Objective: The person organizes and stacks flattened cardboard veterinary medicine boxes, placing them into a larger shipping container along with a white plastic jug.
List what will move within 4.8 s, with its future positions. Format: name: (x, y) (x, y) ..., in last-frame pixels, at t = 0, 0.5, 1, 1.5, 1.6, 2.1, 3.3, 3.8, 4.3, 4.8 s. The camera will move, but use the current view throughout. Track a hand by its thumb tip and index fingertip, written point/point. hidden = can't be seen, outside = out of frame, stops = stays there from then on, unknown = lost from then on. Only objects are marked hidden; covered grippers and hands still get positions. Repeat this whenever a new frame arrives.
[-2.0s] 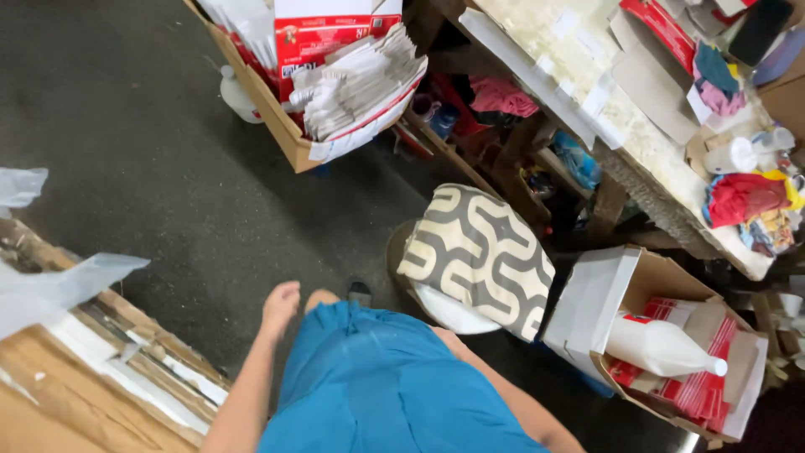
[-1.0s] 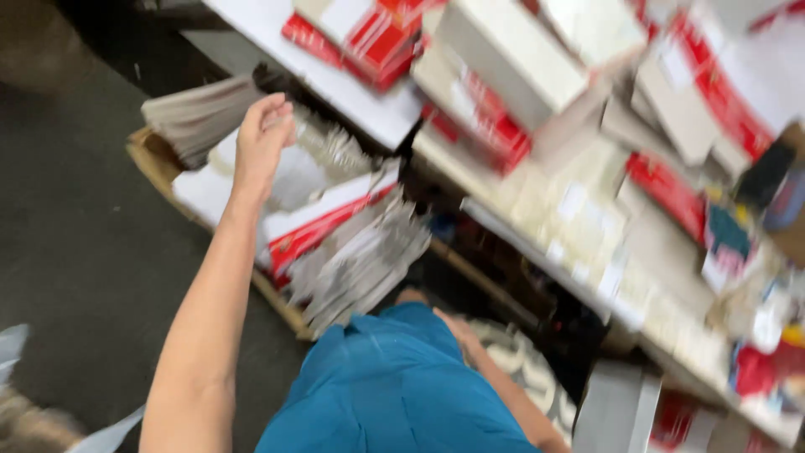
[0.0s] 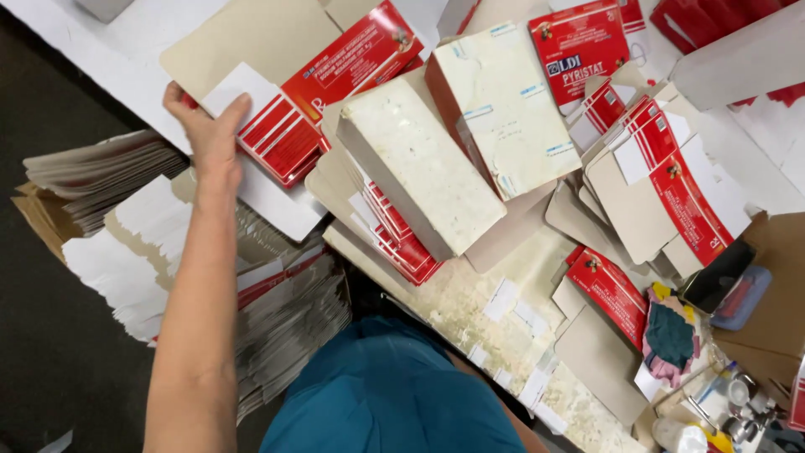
stack of flattened red medicine cartons: (296, 76) (272, 58) (397, 134) (515, 206) (550, 251) (562, 335) (555, 331) (549, 331) (547, 326) (538, 316)
left hand: (243, 103)/(183, 83) (225, 60)/(214, 46) unknown
right hand: (437, 333)/(436, 322) (441, 350)/(439, 333) (458, 380)/(467, 369) (697, 451)/(695, 422) outside/(786, 436) (691, 404)/(678, 366) (676, 420)/(676, 394) (661, 425)/(662, 402) (658, 429)/(661, 409) (656, 433)/(659, 412)

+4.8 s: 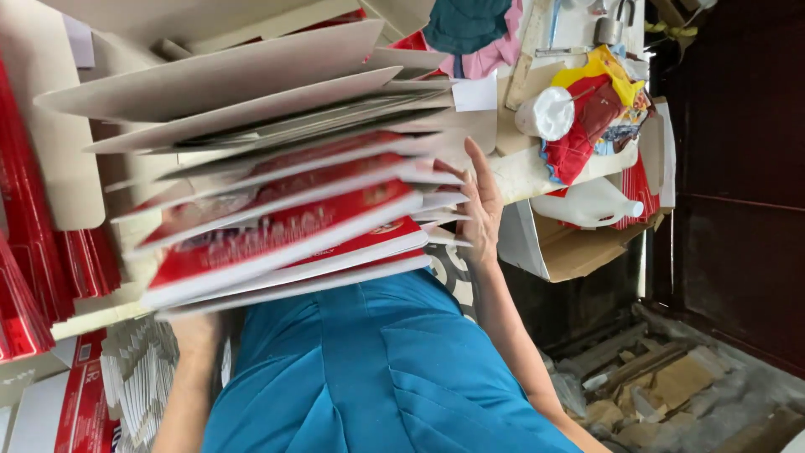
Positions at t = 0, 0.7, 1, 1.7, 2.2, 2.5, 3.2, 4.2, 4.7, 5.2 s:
stack of flattened red medicine cartons: (283, 170) (273, 140) (273, 133) (284, 147) (292, 162) (282, 160) (283, 111) (311, 226) (311, 175) (310, 98)
left hand: (219, 267)/(189, 243) (165, 247)/(141, 194) (148, 287)/(155, 221) (167, 314)/(165, 233) (202, 319)/(182, 231) (181, 302)/(158, 224) (209, 227)/(142, 183) (207, 278)/(181, 228) (204, 189)/(184, 179) (254, 156)/(152, 72)
right hand: (468, 175)/(472, 140) (469, 174)/(493, 133) (499, 188)/(507, 158) (473, 210)/(498, 156) (445, 218)/(472, 127) (434, 213)/(481, 130) outside (410, 152)/(383, 150) (472, 128)/(421, 135) (419, 84)/(449, 24)

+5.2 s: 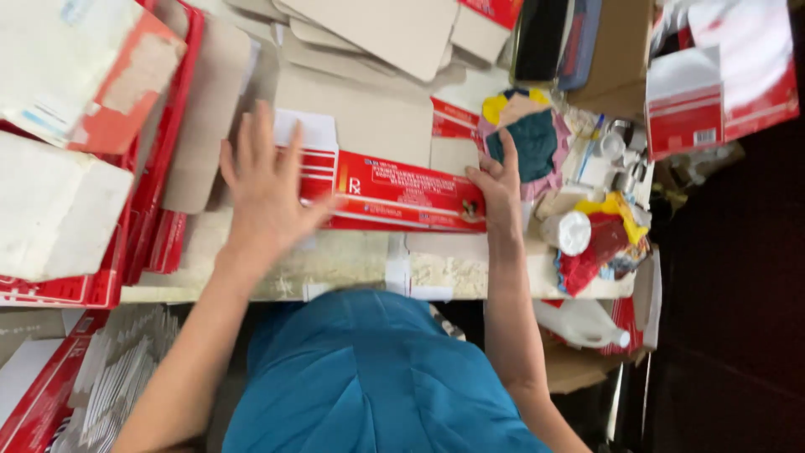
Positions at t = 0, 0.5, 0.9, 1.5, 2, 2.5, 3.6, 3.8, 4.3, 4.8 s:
stack of flattened red medicine cartons: (375, 164) (378, 147) stops
stack of flattened red medicine cartons: hidden hidden outside outside outside hidden (355, 263) (356, 265) (348, 245) (351, 238)
left hand: (340, 197)/(294, 123) (270, 339)/(264, 260) unknown
right hand: (472, 172)/(501, 135) (434, 149)/(451, 107) (353, 180)/(351, 148) (319, 238)/(321, 209) (304, 247)/(304, 215) (85, 367)/(117, 225) (447, 260)/(488, 217) (435, 262)/(488, 214) (473, 257)/(488, 201) (505, 238)/(490, 198)

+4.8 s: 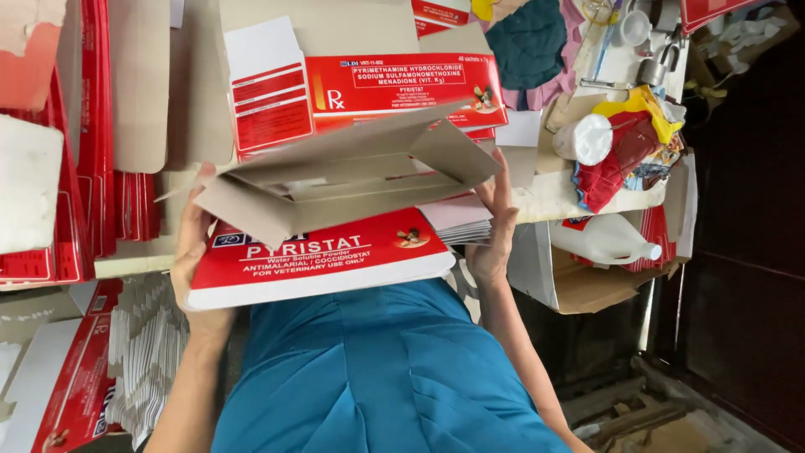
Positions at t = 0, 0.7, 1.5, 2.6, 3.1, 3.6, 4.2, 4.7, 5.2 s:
stack of flattened red medicine cartons: (333, 226) (334, 226) (332, 210) (339, 227) (341, 208) (340, 210) (331, 209) (335, 263) (348, 249)
left hand: (201, 243)/(202, 180) (206, 241)/(195, 195) (197, 181)/(176, 144) (200, 236)/(204, 197) (197, 222)/(210, 175) (194, 229)/(198, 178) (201, 244)/(168, 158) (262, 310)/(263, 238) (225, 178)/(230, 152)
right hand: (525, 209)/(506, 153) (517, 202)/(511, 164) (489, 165)/(521, 123) (494, 190)/(527, 150) (498, 198)/(521, 151) (497, 196)/(524, 155) (503, 178)/(554, 129) (504, 207)/(520, 135) (478, 76)/(495, 48)

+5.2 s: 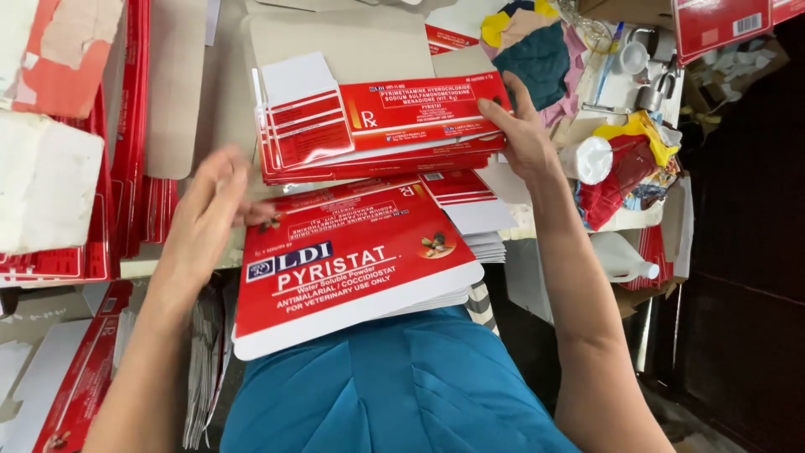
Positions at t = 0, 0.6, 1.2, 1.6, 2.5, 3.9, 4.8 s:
stack of flattened red medicine cartons: (375, 107) (366, 127) outside outside stops
stack of flattened red medicine cartons: (362, 258) (362, 258) (339, 221) (328, 213) (338, 208) (343, 220) (331, 211)
left hand: (251, 188)/(254, 164) (279, 180)/(251, 147) (239, 273)/(250, 227) (246, 278)/(229, 216) (264, 259)/(208, 178) (277, 267)/(216, 199) (268, 270)/(234, 226)
right hand: (488, 98)/(502, 72) (473, 156)/(523, 89) unknown

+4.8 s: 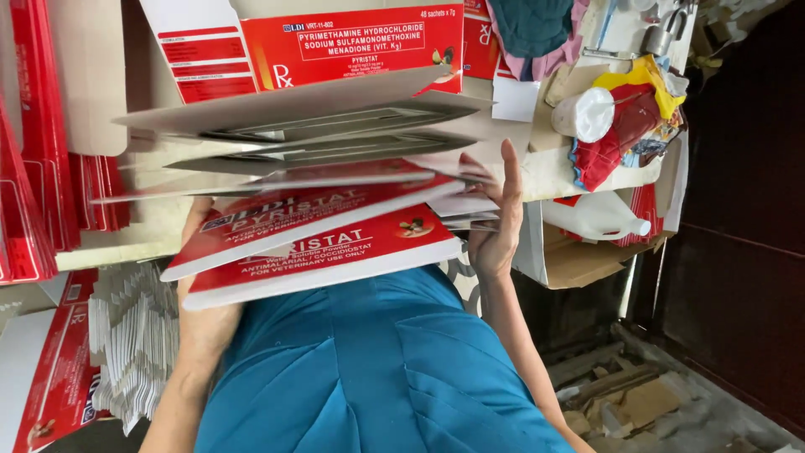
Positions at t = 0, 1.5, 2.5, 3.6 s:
stack of flattened red medicine cartons: (321, 182) (326, 160) (329, 115) (336, 202)
left hand: (255, 250)/(213, 203) (264, 263)/(198, 201) (266, 189)/(159, 103) (230, 230)/(217, 142)
right hand: (519, 194)/(511, 146) (542, 203)/(519, 155) (533, 106)/(555, 61) (503, 195)/(482, 158)

